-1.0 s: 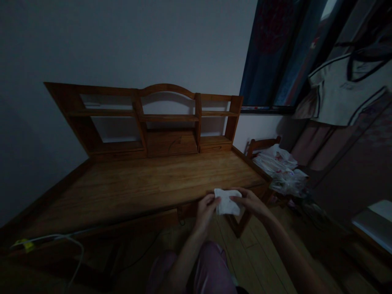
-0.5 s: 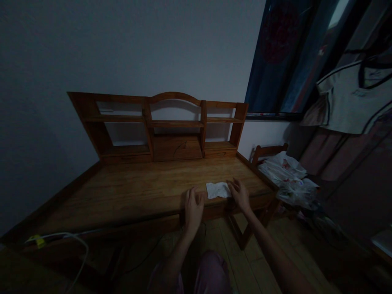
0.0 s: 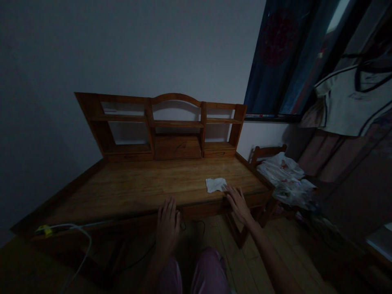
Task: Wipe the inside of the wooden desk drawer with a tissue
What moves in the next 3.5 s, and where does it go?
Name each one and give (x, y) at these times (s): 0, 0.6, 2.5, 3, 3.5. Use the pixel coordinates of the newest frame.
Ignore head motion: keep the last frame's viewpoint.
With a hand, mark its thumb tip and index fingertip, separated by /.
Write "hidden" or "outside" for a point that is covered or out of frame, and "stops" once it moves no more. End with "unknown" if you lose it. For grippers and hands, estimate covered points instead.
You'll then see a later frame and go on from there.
wooden desk drawer: (228, 205) (227, 208) hidden hidden (234, 231)
left hand: (181, 214)/(180, 203) (179, 214)/(178, 204) (178, 232)/(180, 234) unknown
right hand: (230, 197)/(227, 189) (231, 197)/(230, 204) unknown

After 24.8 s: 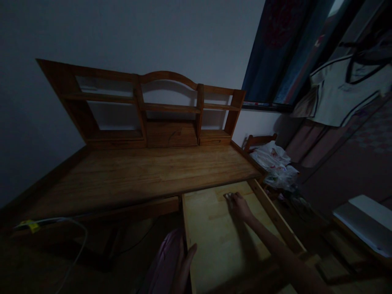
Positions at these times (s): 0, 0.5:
white tissue: (229, 197) (189, 201)
right hand: (233, 202)/(228, 199) (190, 209)/(185, 207)

